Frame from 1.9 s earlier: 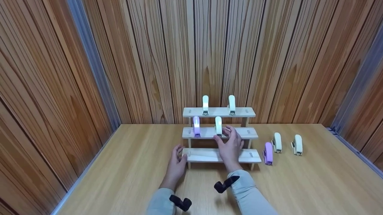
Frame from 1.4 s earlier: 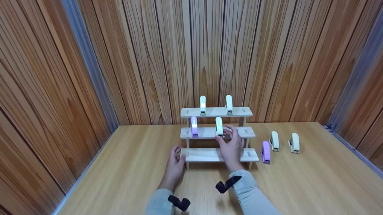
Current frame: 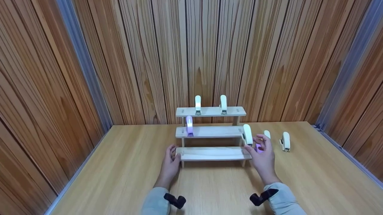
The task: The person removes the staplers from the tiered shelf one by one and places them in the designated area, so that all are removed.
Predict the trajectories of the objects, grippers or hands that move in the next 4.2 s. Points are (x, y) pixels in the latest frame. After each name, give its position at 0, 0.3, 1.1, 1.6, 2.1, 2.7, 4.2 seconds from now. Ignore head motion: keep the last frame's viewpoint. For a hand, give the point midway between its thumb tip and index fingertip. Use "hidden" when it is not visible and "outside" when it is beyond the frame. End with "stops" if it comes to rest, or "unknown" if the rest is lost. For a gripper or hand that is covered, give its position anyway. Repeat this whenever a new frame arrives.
white stapler: (247, 135) (256, 135) (275, 141) (279, 145) (281, 147) (281, 150) (280, 152)
right hand: (254, 140) (262, 141) (282, 146) (286, 148) (288, 149) (287, 153) (286, 155)

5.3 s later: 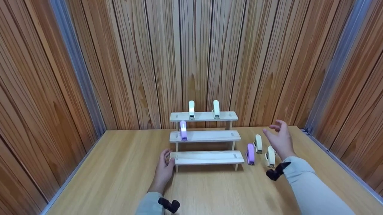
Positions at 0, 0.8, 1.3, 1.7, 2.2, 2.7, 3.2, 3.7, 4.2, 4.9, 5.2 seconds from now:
white stapler: (216, 109) (216, 109) (216, 109) (216, 108) (216, 108) (217, 109) (219, 111) (221, 113) (227, 115) (237, 116) (240, 117)
right hand: (273, 124) (238, 114) (225, 112) (222, 111) (221, 110) (221, 111) (223, 113) (227, 116) (232, 117) (243, 119) (246, 120)

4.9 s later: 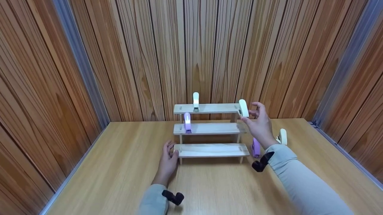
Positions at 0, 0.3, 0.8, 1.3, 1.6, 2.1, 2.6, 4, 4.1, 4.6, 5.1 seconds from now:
white stapler: (243, 109) (246, 110) (254, 114) (261, 120) (263, 124) (268, 132) (271, 141) (270, 156) (270, 156) (269, 158) (270, 160)
right hand: (249, 111) (253, 112) (261, 117) (269, 122) (271, 126) (276, 134) (279, 143) (278, 158) (278, 158) (277, 161) (276, 162)

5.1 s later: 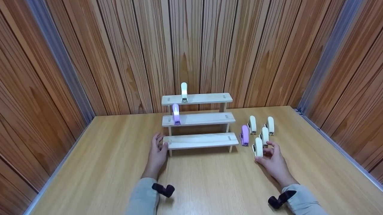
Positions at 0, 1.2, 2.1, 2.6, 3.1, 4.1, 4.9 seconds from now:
right hand: (264, 149) (236, 121) (201, 118) (189, 117) (184, 116) stops

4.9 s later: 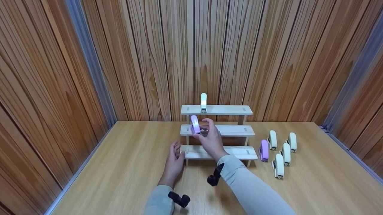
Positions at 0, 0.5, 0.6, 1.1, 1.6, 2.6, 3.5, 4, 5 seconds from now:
purple stapler: (195, 125) (203, 128) (205, 128) (218, 132) (235, 136) (275, 144) (302, 147) (310, 150) (309, 156)
right hand: (200, 127) (209, 131) (211, 131) (225, 135) (242, 140) (282, 149) (309, 151) (318, 153) (318, 157)

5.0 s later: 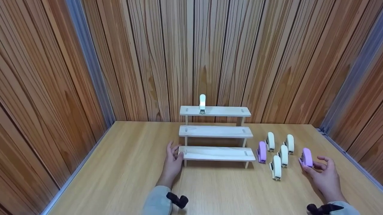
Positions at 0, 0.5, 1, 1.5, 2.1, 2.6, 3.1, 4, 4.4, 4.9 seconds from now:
right hand: (315, 160) (312, 162) (312, 161) (315, 147) (289, 129) (264, 117) (240, 109) (210, 105) (207, 103) (207, 103)

